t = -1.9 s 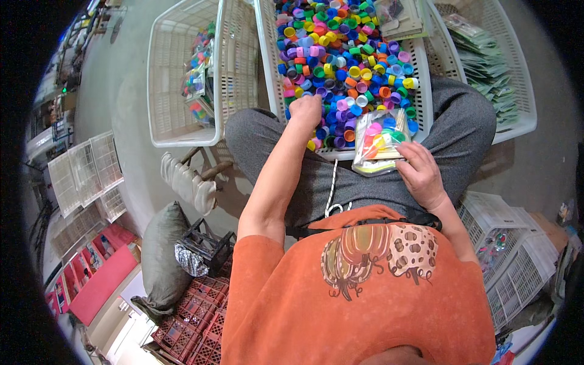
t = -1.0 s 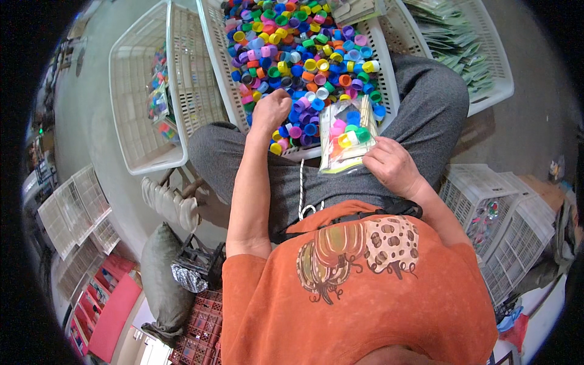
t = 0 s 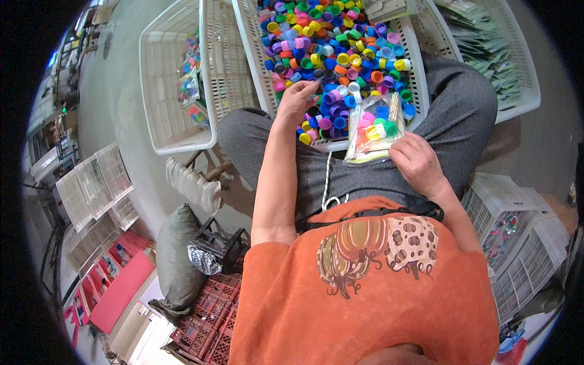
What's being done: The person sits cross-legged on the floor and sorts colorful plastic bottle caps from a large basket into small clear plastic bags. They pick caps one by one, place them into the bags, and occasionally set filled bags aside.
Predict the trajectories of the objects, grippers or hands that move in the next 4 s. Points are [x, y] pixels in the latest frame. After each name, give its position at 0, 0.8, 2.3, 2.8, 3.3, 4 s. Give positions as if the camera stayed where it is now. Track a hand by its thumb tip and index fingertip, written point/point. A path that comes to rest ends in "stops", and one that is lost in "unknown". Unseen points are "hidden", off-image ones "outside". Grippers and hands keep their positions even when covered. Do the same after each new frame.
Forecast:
clear plastic bag with card insert and caps: [375, 129] [372, 128] [351, 118] [346, 127] [355, 119] [362, 115]
left hand: [315, 82]/[316, 86] [316, 93]/[311, 91] [301, 118]/[317, 122] [278, 121]/[303, 127] [352, 114]/[346, 111] [317, 138]/[320, 143]
right hand: [398, 159]/[396, 155] [396, 151]/[394, 146] [395, 123]/[396, 115] [393, 107]/[391, 100] [365, 109]/[367, 106] [408, 120]/[404, 122]

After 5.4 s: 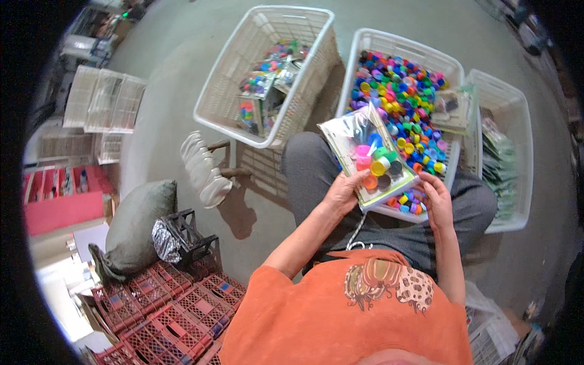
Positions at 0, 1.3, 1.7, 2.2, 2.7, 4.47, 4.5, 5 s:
clear plastic bag with card insert and caps: [367, 157] [259, 112] stops
clear plastic bag with card insert and caps: hidden hidden hidden [401, 163] [408, 177] [418, 198] [417, 199] [411, 197]
stack of clear bags with card inserts: [453, 110] [443, 139] [409, 197] [444, 141] [447, 123] stops
left hand: [369, 171]/[371, 159] [388, 157]/[392, 147] [412, 215]/[407, 212] [396, 169]/[395, 169] [413, 197]/[409, 197] [360, 173]/[360, 169] [360, 172]/[359, 169] [377, 161]/[369, 157]
right hand: [426, 182]/[420, 176] [452, 152]/[449, 158] [415, 211]/[412, 215] [461, 157]/[458, 161] [423, 188]/[417, 200] [435, 214]/[434, 206] [435, 214]/[435, 205] [426, 214]/[428, 208]

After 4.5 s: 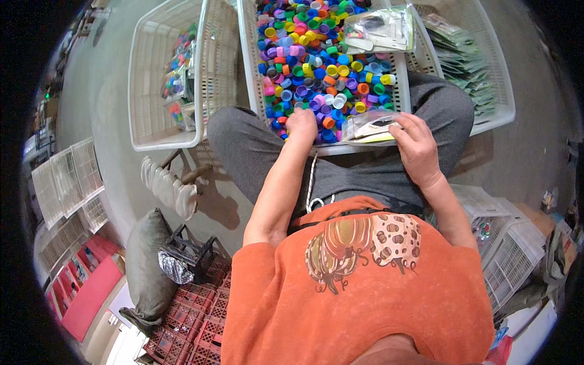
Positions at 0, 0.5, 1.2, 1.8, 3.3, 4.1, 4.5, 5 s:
clear plastic bag with card insert and caps: [370, 128] [363, 128] [361, 126] [362, 126] [361, 127] [361, 124] [361, 121] [372, 123]
pink bottle cap: hidden hidden [367, 123] [371, 123] [374, 121] [375, 116] [376, 113] hidden
left hand: [307, 120]/[305, 117] [319, 102]/[311, 100] [341, 90]/[339, 81] [340, 103]/[334, 94] [330, 86]/[330, 77] [292, 48]/[292, 53] [288, 69]/[274, 65] [370, 138]/[370, 117]
right hand: [399, 138]/[394, 128] [388, 141]/[387, 134] [381, 143]/[379, 134] [383, 143]/[383, 136] [383, 149]/[380, 138] [383, 146]/[381, 136] [382, 140]/[384, 133] [377, 142]/[375, 135]

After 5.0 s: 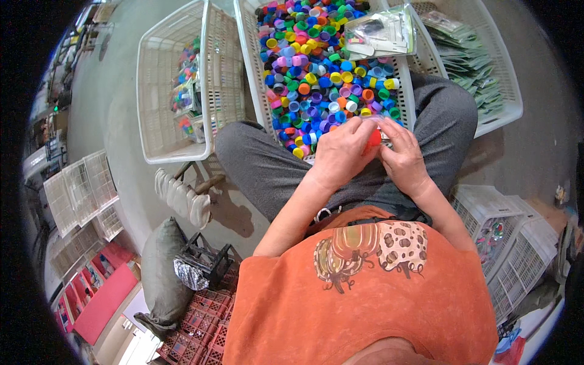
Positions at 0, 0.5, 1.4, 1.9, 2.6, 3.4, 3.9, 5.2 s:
clear plastic bag with card insert and caps: [376, 130] [364, 136] [366, 134] [369, 139] [368, 142] [368, 135] [363, 133] [368, 143]
red bottle cap: [373, 139] [369, 133] [369, 127] [370, 136] [367, 139] hidden hidden [366, 138]
light green bottle cap: hidden hidden hidden hidden hidden [340, 103] hidden [372, 146]
dark green bottle cap: hidden hidden hidden hidden hidden [324, 111] [373, 136] [390, 148]
left hand: [375, 146]/[373, 125] [297, 85]/[290, 75] [308, 87]/[308, 89] [315, 72]/[316, 73] [328, 72]/[330, 62] [346, 113]/[343, 93] [373, 154]/[388, 130] [363, 89]/[352, 82]
right hand: [382, 150]/[380, 142] [384, 156]/[384, 149] [389, 157]/[389, 152] [391, 172]/[391, 166] [389, 174]/[388, 169] [389, 159]/[388, 153] [386, 156]/[386, 151] [389, 178]/[386, 170]

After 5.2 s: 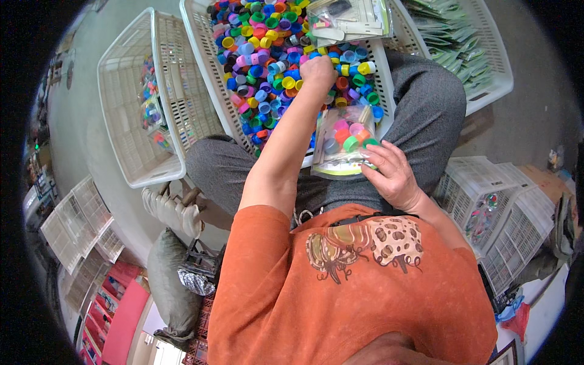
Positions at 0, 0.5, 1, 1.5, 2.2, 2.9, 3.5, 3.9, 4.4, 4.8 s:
light green bottle cap: [350, 143] [347, 137] [347, 129] hidden hidden hidden hidden [347, 140] stops
black bottle cap: hidden hidden [310, 119] [329, 136] [352, 156] [351, 151] [350, 146] stops
left hand: [337, 74]/[323, 67] [284, 88]/[274, 89] [315, 130]/[308, 116] [354, 122]/[356, 112] [343, 174]/[341, 151] [352, 166]/[352, 140] [336, 155]/[340, 125] [274, 90]/[270, 75] [310, 95]/[309, 96] [306, 105]/[300, 99]
right hand: [372, 176]/[368, 168] [368, 167]/[365, 160] [363, 152]/[362, 148] [358, 154]/[355, 147] [370, 183]/[364, 174] [370, 173]/[366, 166] [371, 171]/[366, 164] stops

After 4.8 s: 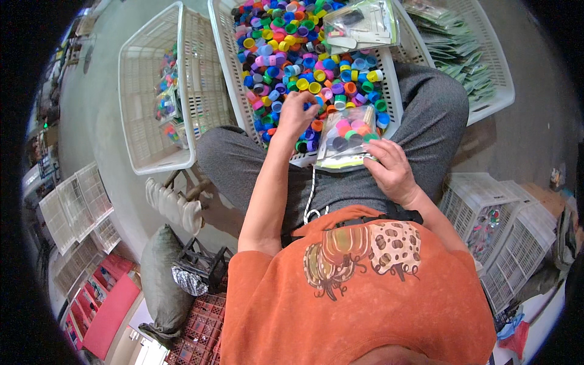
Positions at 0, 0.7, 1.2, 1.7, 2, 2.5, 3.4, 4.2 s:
clear plastic bag with card insert and caps: [347, 138] [346, 130] [347, 121] [341, 125] [336, 139] [336, 142] [310, 126] [345, 126]
dark green bottle cap: [370, 139] [370, 129] [370, 119] [357, 129] hidden hidden hidden hidden
blue bottle cap: [308, 107] [338, 129] [339, 121] [323, 127] hidden hidden hidden hidden
left hand: [317, 107]/[312, 102] [328, 146]/[326, 120] [320, 132]/[320, 124] [301, 136]/[298, 134] [306, 140]/[311, 140] [290, 128]/[294, 129] [269, 125]/[276, 122] [322, 128]/[319, 129]
right hand: [372, 167]/[370, 161] [368, 145]/[367, 140] [383, 134]/[378, 124] [373, 143]/[372, 130] [347, 154]/[338, 136] [373, 133]/[367, 126] [345, 118]/[347, 116] [328, 124]/[338, 125]

